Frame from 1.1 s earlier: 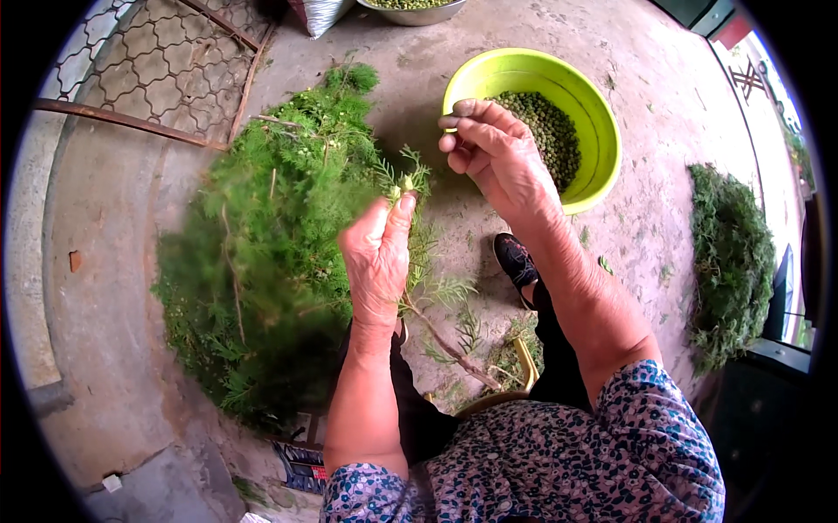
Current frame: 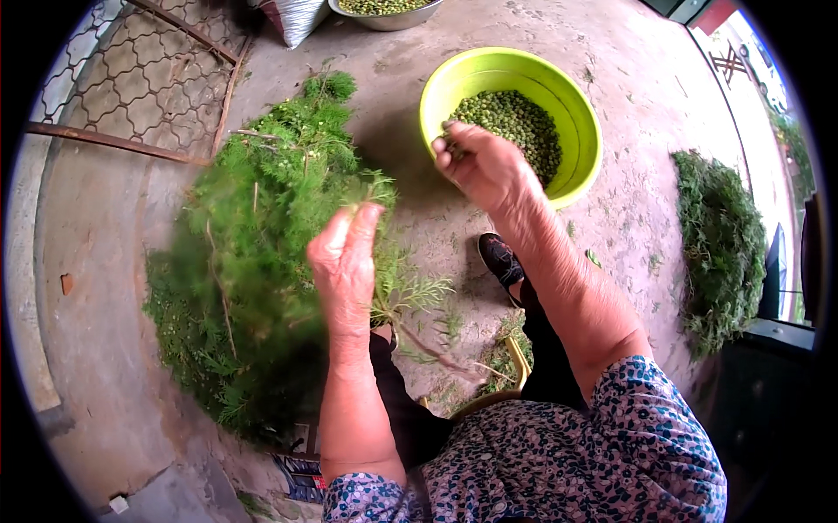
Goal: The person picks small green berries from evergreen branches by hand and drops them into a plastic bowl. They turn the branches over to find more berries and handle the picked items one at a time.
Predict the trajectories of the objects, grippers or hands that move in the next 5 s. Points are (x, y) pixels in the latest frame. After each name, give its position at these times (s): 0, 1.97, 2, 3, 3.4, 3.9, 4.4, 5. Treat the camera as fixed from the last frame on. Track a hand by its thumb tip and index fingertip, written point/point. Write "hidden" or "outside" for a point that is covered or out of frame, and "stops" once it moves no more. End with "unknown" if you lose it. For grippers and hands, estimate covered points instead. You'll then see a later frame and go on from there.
evergreen branch with a forked stem: (386, 290) (329, 164) (333, 170) (287, 444) (311, 437) (410, 310) hidden hidden
left hand: (375, 207)/(379, 209) (356, 243)/(362, 242) (357, 247)/(365, 244) (307, 478)/(278, 435) (343, 468)/(273, 444) (392, 392)/(373, 363) (480, 357)/(480, 341) (482, 346)/(481, 337)
right hand: (462, 124)/(449, 124) (415, 257)/(403, 246) (418, 266)/(406, 256) (436, 445)/(435, 431) (464, 433)/(453, 423) (548, 340)/(532, 344) outside (582, 241)/(578, 231)

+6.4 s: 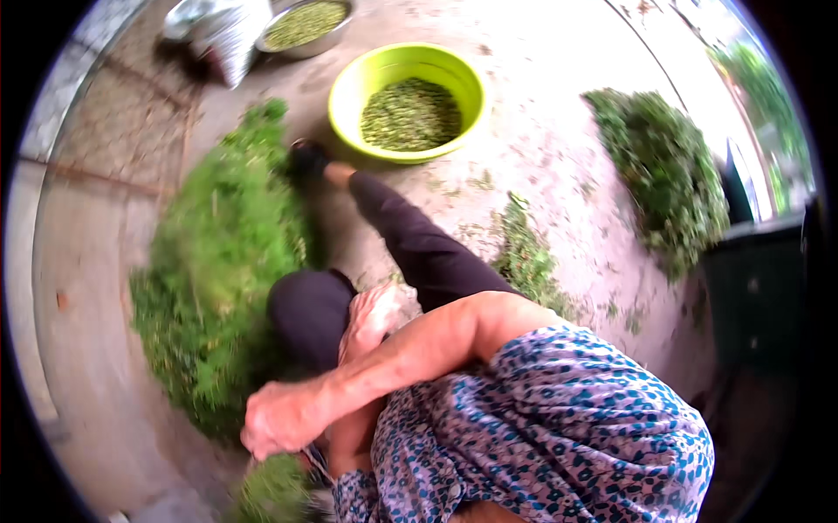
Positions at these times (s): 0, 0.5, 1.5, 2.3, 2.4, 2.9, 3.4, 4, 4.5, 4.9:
evergreen branch with a forked stem: (272, 490) (569, 226) hidden hidden hidden hidden hidden hidden hidden hidden
left hand: (413, 309)/(406, 290) (391, 307)/(388, 293) (396, 306)/(391, 297) (402, 314)/(403, 312) (405, 311)/(406, 307) (422, 299)/(418, 288) (431, 272)/(426, 271) (435, 274)/(430, 272) (406, 305)/(402, 309) (384, 333)/(379, 331)
right hand: (266, 441)/(272, 432) (558, 235)/(553, 242) (462, 198)/(455, 199) (536, 281)/(489, 289) (600, 323)/(550, 344) (596, 473)/(551, 515) outside outside outside unknown

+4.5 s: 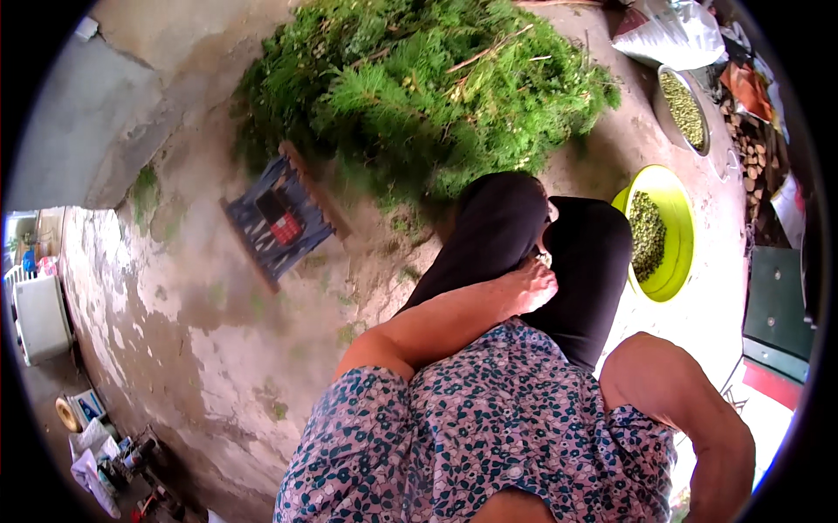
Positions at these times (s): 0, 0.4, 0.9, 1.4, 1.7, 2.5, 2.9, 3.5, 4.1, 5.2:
evergreen branch with a long stem and berries: (495, 47) (495, 47) (495, 47) (495, 47) (495, 47) (502, 45) (514, 38) (549, 25) (526, 61) (603, 44)
left hand: (538, 297)/(532, 294) (510, 284)/(509, 278) (528, 211)/(531, 198) (477, 173)/(480, 159) (480, 156)/(484, 135) (451, 87)/(438, 82) (482, 52)/(484, 62) (493, 71)/(493, 78) (491, 80)/(490, 86) (534, 115)/(538, 113)
right hand: (685, 503)/(662, 515) outside (587, 386)/(561, 345) (537, 153)/(525, 149) (534, 141)/(524, 136) (473, 133)/(470, 129) (473, 130)/(469, 129) (479, 127)/(478, 126) (473, 136)/(472, 129) (579, 69)/(570, 67)

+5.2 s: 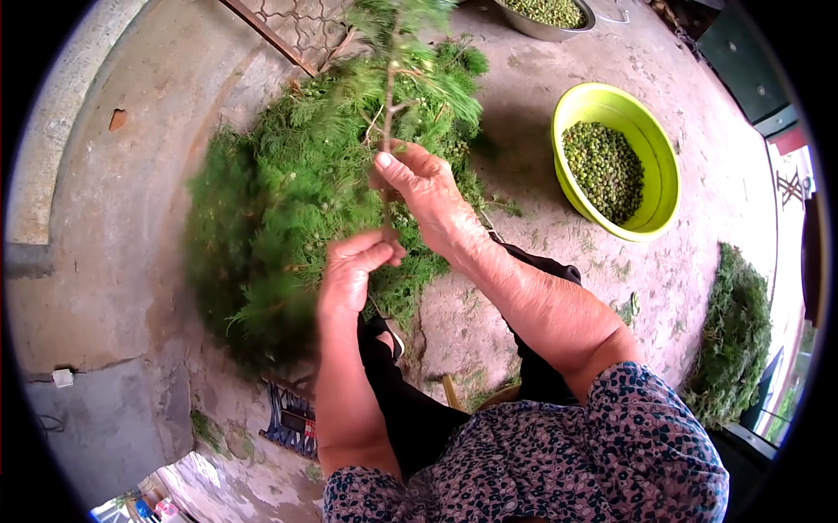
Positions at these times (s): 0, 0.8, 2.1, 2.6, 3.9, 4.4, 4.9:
evergreen branch with a long stem and berries: (393, 72) (266, 204) (321, 222) (314, 209) (388, 174) (309, 202) (318, 197)
left hand: (391, 246)/(395, 234) (280, 223)/(283, 219) (321, 225)/(335, 223) (316, 213)/(325, 216) (352, 202)/(357, 197) (323, 213)/(327, 215) (336, 213)/(342, 221)
right hand: (382, 162)/(379, 155) (358, 277)/(355, 261) (354, 207)/(348, 197) (378, 188)/(379, 191) (361, 189)/(360, 190) (381, 169)/(371, 177) (366, 202)/(384, 175)

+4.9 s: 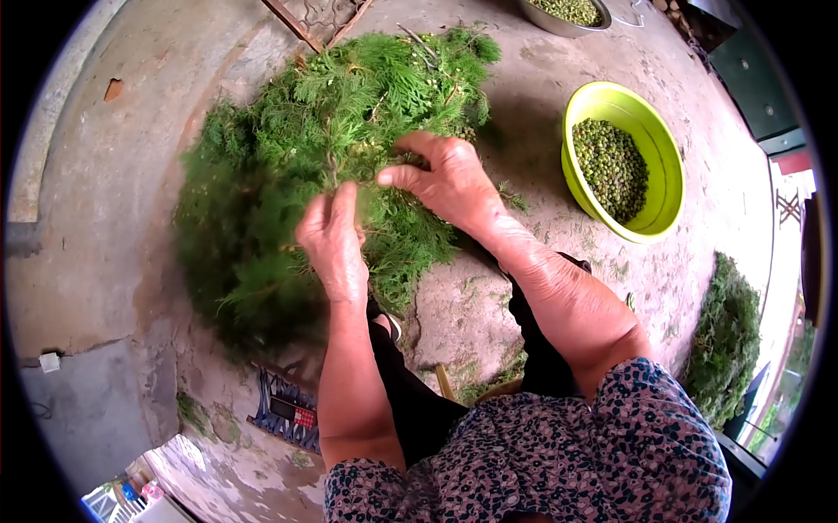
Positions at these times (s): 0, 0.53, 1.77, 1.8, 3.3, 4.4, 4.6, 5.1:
evergreen branch with a long stem and berries: (337, 163) (354, 157) (364, 175) (364, 175) (347, 203) (360, 197) (373, 188) (378, 179)
handful of small green berries: hidden hidden hidden hidden (410, 158) (393, 173) hidden hidden
left hand: (348, 186)/(354, 195) (364, 185)/(370, 200) (371, 202)/(359, 177) (370, 201)/(358, 176) (358, 194)/(357, 192) (373, 194)/(383, 196) (392, 199)/(390, 196) (376, 212)/(349, 180)
right hand: (382, 176)/(401, 150) (408, 129)/(409, 145) (386, 178)/(377, 170) (386, 182)/(376, 172) (410, 124)/(397, 142) (389, 147)/(381, 150) (377, 163)/(378, 164) (375, 178)/(375, 175)

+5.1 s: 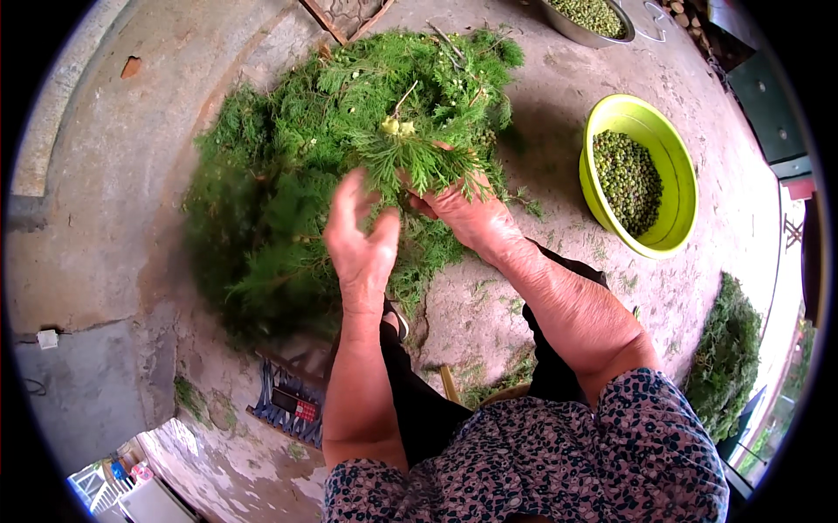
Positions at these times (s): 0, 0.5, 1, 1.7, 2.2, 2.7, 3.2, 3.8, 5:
evergreen branch with a long stem and berries: (403, 177) (370, 206) (379, 219) (394, 220) (397, 224) (389, 221) (402, 194) (371, 215) (367, 233)
handful of small green berries: hidden hidden (423, 166) (419, 174) (425, 168) (497, 148) (546, 136) hidden hidden
left hand: (398, 210)/(372, 176) (370, 203)/(366, 188) (358, 191)/(356, 179) (374, 196)/(374, 186) (375, 198)/(376, 194) (368, 199)/(370, 190) (363, 192)/(363, 202) (308, 191)/(322, 192) (316, 208)/(344, 226)
right hand: (400, 176)/(400, 173) (394, 214)/(378, 190) (398, 167)/(389, 167) (391, 190)/(388, 172) (400, 172)/(391, 167) (383, 199)/(380, 185) (556, 111)/(549, 114) (663, 150)/(656, 149) (434, 205)/(412, 179)

